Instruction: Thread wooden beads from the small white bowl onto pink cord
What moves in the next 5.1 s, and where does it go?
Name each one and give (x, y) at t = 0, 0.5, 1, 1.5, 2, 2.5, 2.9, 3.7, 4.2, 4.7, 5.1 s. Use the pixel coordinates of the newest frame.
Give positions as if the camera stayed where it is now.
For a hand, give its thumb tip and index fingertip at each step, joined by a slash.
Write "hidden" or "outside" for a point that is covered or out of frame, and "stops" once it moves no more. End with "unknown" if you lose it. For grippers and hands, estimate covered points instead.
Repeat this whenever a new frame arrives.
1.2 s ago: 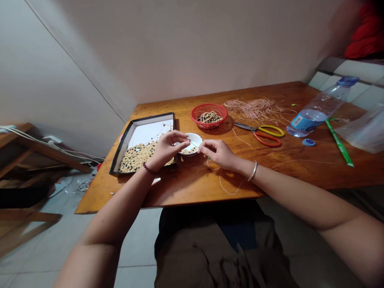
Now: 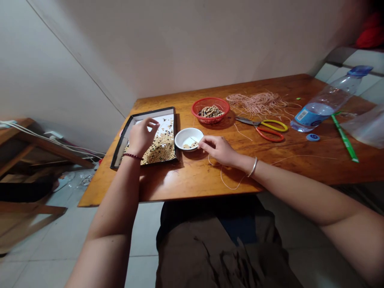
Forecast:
left hand: (160, 125)/(159, 125) (157, 144)/(155, 145) (153, 150)/(151, 150) (154, 150)/(153, 150) (154, 149)/(152, 149) (152, 144)/(151, 144) (150, 144)/(149, 144) (154, 144)/(152, 143) (158, 140)/(155, 139) (187, 147)/(184, 140) (189, 150)/(187, 144)

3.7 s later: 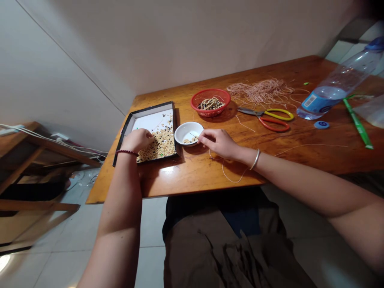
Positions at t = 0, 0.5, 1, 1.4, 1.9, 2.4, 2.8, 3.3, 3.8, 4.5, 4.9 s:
left hand: (154, 140)/(152, 140) (157, 136)/(154, 136) (185, 141)/(183, 135) (188, 145)/(186, 139) (187, 144)/(186, 138) (188, 145)/(186, 143) (190, 145)/(187, 143) (173, 124)/(172, 128) (159, 136)/(155, 136) (150, 141)/(147, 139) (134, 140)/(130, 136)
right hand: (199, 138)/(198, 144) (199, 135)/(199, 142) (197, 141)/(198, 146) (197, 143)/(198, 149) (197, 143)/(199, 149) (197, 145)/(199, 150) (197, 144)/(199, 150) (197, 139)/(198, 145) (211, 122)/(207, 130) (201, 132)/(201, 138) (201, 132)/(200, 139)

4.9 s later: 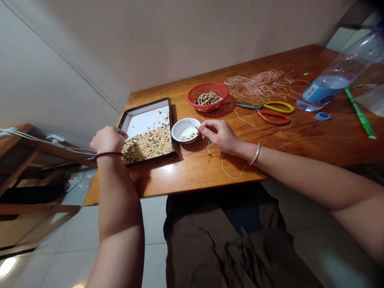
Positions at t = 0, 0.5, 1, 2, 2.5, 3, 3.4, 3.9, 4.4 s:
left hand: (130, 139)/(125, 135) (138, 141)/(130, 138) (139, 141)/(133, 138) (187, 138)/(184, 136) (188, 140)/(185, 136) (159, 153)/(158, 149) (155, 143)/(153, 143) (158, 150)/(158, 148) (158, 151)/(157, 150)
right hand: (198, 128)/(198, 135) (196, 134)/(197, 141) (197, 130)/(197, 137) (196, 138)/(197, 144) stops

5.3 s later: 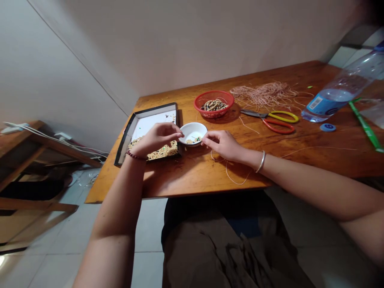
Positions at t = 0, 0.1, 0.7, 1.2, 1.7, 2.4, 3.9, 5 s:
pink beading cord with needle: (227, 164) (226, 163) (226, 162) (227, 162) (227, 163) (227, 160) (229, 151) (229, 150)
left hand: (181, 136)/(181, 137) (188, 140)/(187, 139) (193, 141)/(186, 137) (193, 141)/(187, 138) (193, 141)/(187, 138) (196, 134)/(197, 138) (209, 145)/(204, 150) (201, 143)/(197, 148)
right hand: (202, 139)/(202, 146) (202, 139)/(202, 145) (202, 143)/(205, 148) (202, 144)/(205, 149) (202, 144)/(206, 149) (201, 130)/(195, 138) (226, 102)/(198, 122) (220, 104)/(200, 124)

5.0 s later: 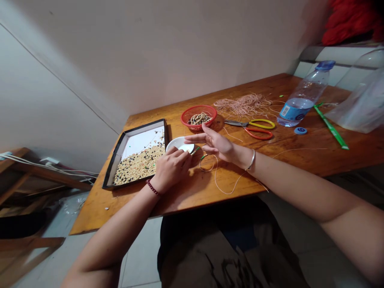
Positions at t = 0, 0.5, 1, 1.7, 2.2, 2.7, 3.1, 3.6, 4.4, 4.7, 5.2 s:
left hand: (189, 158)/(186, 163) (189, 158)/(186, 162) (187, 157)/(186, 160) (177, 145)/(177, 147) (179, 144)/(178, 144) (179, 145)/(177, 147) (179, 146)/(176, 147) (172, 144)/(170, 144) (182, 150)/(180, 150) stops
right hand: (201, 122)/(186, 141) (202, 121)/(187, 140) (205, 121)/(200, 133) (194, 142)/(196, 148) (192, 148)/(194, 150) (193, 141)/(190, 148) (190, 152)/(192, 152) (190, 143)/(189, 154) (188, 152)/(187, 157) (187, 155)/(188, 158) (187, 155)/(190, 158)

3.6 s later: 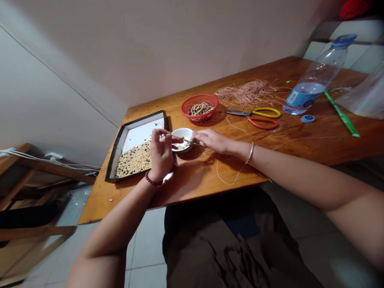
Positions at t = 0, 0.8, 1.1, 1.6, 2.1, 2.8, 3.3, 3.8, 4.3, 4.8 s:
left hand: (171, 135)/(170, 135) (182, 141)/(180, 141) (181, 140)/(178, 141) (182, 140)/(179, 141) (179, 137)/(176, 139) (172, 133)/(171, 136) (162, 130)/(162, 133) (165, 131)/(165, 133) (168, 132)/(167, 134) (161, 130)/(161, 132)
right hand: (191, 133)/(190, 146) (188, 143)/(188, 149) (187, 146)/(189, 149) (187, 147)/(190, 149) (189, 145)/(187, 149) (191, 139)/(186, 146) (197, 144)/(194, 149) (191, 149)/(190, 151) (192, 147)/(185, 146) (199, 146)/(193, 146)

